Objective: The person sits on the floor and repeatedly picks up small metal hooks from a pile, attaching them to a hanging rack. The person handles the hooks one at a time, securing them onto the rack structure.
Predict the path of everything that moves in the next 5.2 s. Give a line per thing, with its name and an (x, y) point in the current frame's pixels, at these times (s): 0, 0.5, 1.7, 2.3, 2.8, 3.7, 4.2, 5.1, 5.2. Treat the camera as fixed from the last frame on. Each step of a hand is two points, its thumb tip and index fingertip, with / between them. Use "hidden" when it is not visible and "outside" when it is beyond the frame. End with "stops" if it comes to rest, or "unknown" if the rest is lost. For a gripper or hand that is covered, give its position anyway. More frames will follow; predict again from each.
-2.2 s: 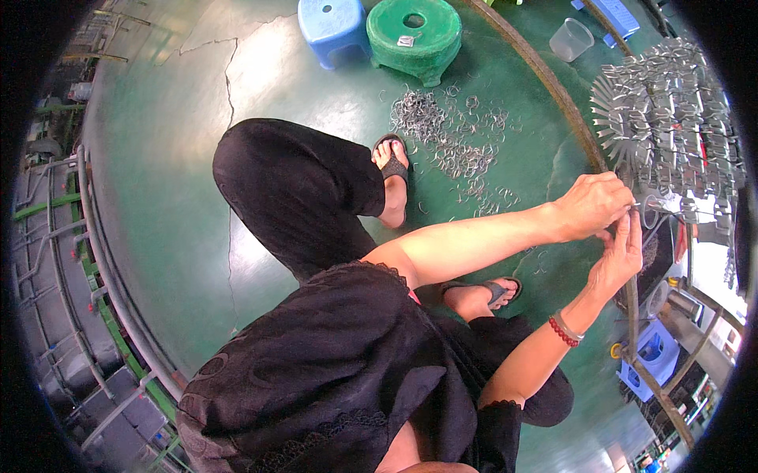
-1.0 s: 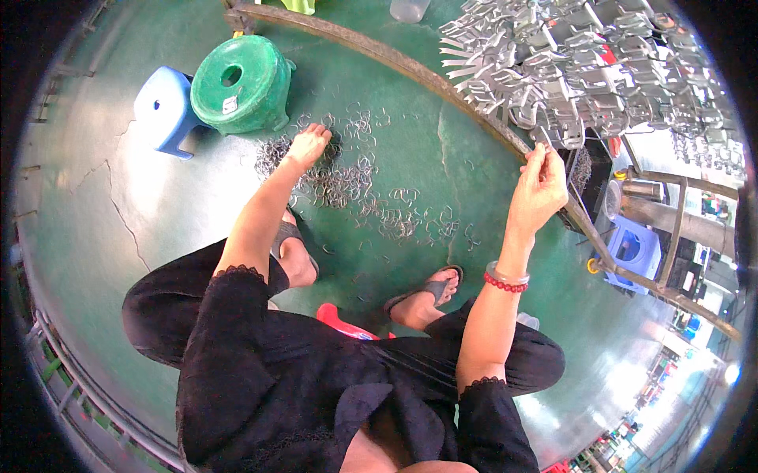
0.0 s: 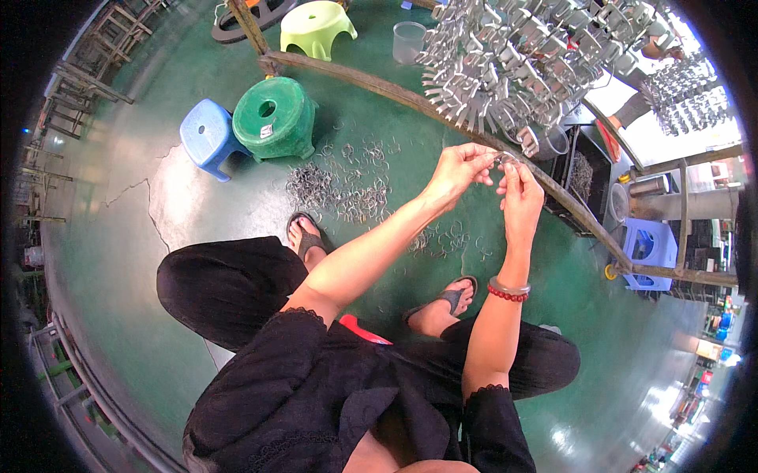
small wire hook: (495, 155) (499, 172) hidden hidden hidden hidden hidden hidden hidden
left hand: (492, 156)/(495, 156) (496, 175)/(498, 178) (470, 106)/(476, 109) (480, 119)/(485, 122) (481, 128)/(487, 131) (479, 131)/(485, 135) (473, 128)/(480, 130) (474, 124)/(474, 132) (472, 122)/(473, 128)
right hand: (508, 166)/(501, 168) (515, 176)/(514, 171) (494, 110)/(501, 113) (500, 126)/(510, 113) (499, 129)/(510, 117) (496, 127)/(503, 127) (497, 126)/(498, 135) (484, 107)/(491, 97) (481, 106)/(485, 107)

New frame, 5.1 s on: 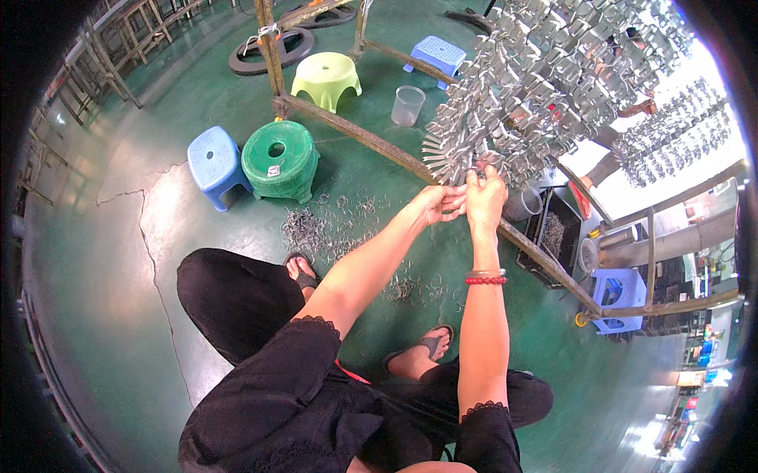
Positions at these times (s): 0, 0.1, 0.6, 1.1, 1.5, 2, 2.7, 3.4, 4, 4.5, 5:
flat silver metal clip: (274, 170) (274, 170) (274, 170) (274, 170) (274, 170) (274, 170) (274, 170) (277, 169) (270, 174) (375, 191) (458, 289)
left hand: (461, 186)/(460, 193) (460, 185)/(460, 190) (452, 214)/(458, 221) (461, 196)/(466, 208) (472, 209)/(477, 214) (489, 214)/(496, 220) (462, 248)/(467, 253) (276, 169)/(274, 165) (274, 169)/(272, 167) (374, 184)/(375, 182) (422, 291)/(421, 286)
right hand: (473, 172)/(479, 164) (471, 172)/(473, 172) (474, 187)/(473, 190) (469, 200)/(469, 200) (470, 211)/(474, 198) (493, 204)/(489, 214) (493, 198)/(491, 206) (484, 191)/(488, 191) (476, 191)/(472, 199) (427, 225)/(420, 216) (460, 296)/(460, 285)

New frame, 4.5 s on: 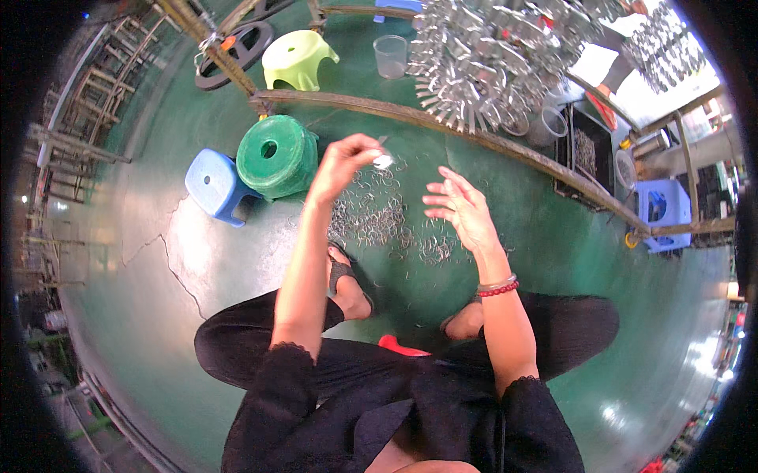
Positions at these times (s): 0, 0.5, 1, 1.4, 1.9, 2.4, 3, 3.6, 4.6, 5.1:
flat silver metal clip: (383, 161) (501, 242) (583, 246) (575, 249) (559, 240) (533, 244) (495, 180) (482, 172) (483, 163) hidden
flat silver metal clip: hidden hidden hidden hidden hidden hidden hidden hidden (495, 133) (479, 137)
left hand: (378, 154)/(379, 151) (463, 253)/(461, 247) (434, 272)/(428, 273) (419, 317)/(416, 312) (416, 295)/(410, 291) (427, 274)/(426, 271) (490, 189)/(486, 179) (481, 163)/(474, 159) (485, 155)/(478, 149) (477, 142)/(471, 136)
right hand: (448, 183)/(439, 173) (504, 249)/(501, 237) (586, 252)/(585, 240) (579, 254)/(578, 241) (566, 242)/(565, 229) (540, 244)/(537, 235) (498, 187)/(500, 177) (486, 124)/(492, 112) (503, 140)/(498, 143) (490, 159)/(489, 145)

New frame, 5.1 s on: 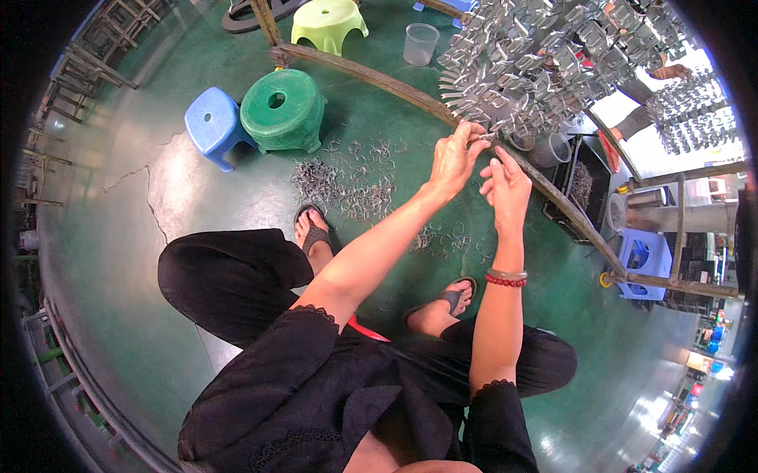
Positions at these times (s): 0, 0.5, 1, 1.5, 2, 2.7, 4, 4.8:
flat silver metal clip: hidden hidden hidden hidden hidden (489, 159) (492, 204) (494, 205)
flat silver metal clip: (488, 137) (496, 131) (501, 132) hidden hidden (511, 150) (508, 200) (511, 200)
left hand: (485, 142)/(481, 134) (477, 156)/(495, 135) (455, 196)/(473, 186) (511, 145)/(509, 131) (511, 143)/(510, 133) (501, 148)/(505, 143) (373, 285)/(374, 281) (387, 240)/(386, 236)
right hand: (493, 161)/(495, 148) (494, 142)/(501, 135) (503, 140)/(507, 139) (500, 152)/(511, 148) (490, 165)/(499, 159) (528, 140)/(530, 136) (511, 209)/(516, 206) (513, 212)/(518, 207)

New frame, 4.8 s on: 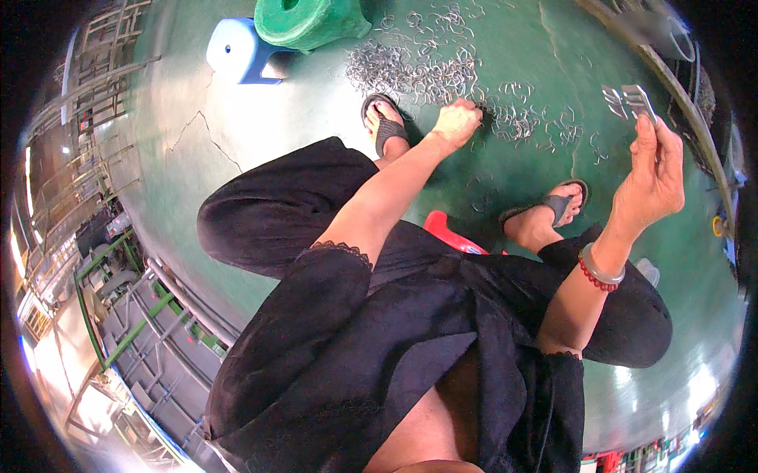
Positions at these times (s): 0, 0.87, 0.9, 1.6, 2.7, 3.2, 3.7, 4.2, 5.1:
flat silver metal clip: (614, 102) (604, 95) (602, 92) (596, 88) (580, 63) (606, 19) hidden hidden hidden
flat silver metal clip: (638, 101) (636, 103) (636, 103) (617, 87) (620, 43) hidden hidden hidden hidden
small wire hook: hidden hidden hidden (401, 30) (619, 2) hidden hidden hidden hidden
left hand: (477, 125)/(476, 120) (423, 67)/(420, 66) (423, 63)/(421, 62) (412, 40)/(410, 35) (611, 18)/(596, 9) unknown
right hand: (642, 120)/(648, 114) (639, 119)/(645, 113) (639, 119)/(645, 112) (624, 106)/(631, 99) (654, 57)/(653, 28) unknown

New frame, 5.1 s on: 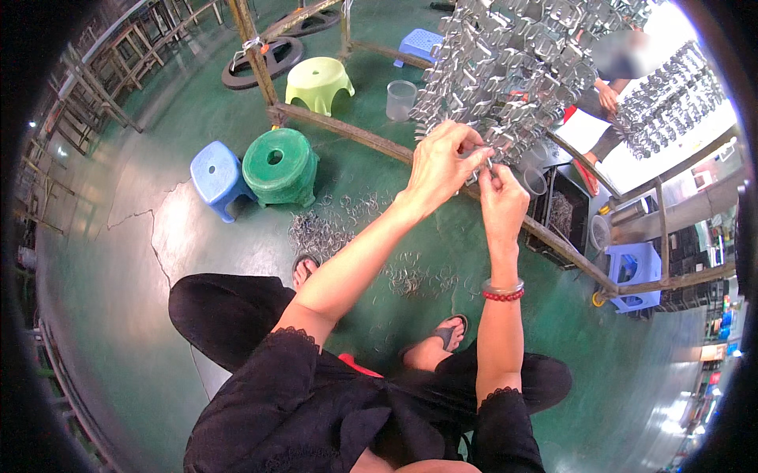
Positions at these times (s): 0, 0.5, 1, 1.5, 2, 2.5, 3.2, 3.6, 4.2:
left hand: (486, 154)/(476, 143) (488, 133)/(484, 123) (483, 129)/(480, 120) (485, 134)/(481, 123) (514, 85)/(504, 66) (509, 14)/(493, 8) (468, 183)/(465, 174) (461, 185)/(459, 179) (456, 187)/(454, 178)
right hand: (483, 172)/(490, 172) (479, 174)/(491, 165) (505, 129)/(512, 125) (511, 131)/(515, 131) (504, 132)/(509, 135) (518, 132)/(525, 131) (528, 129)/(530, 127) (479, 183)/(490, 181) (472, 181)/(477, 177)

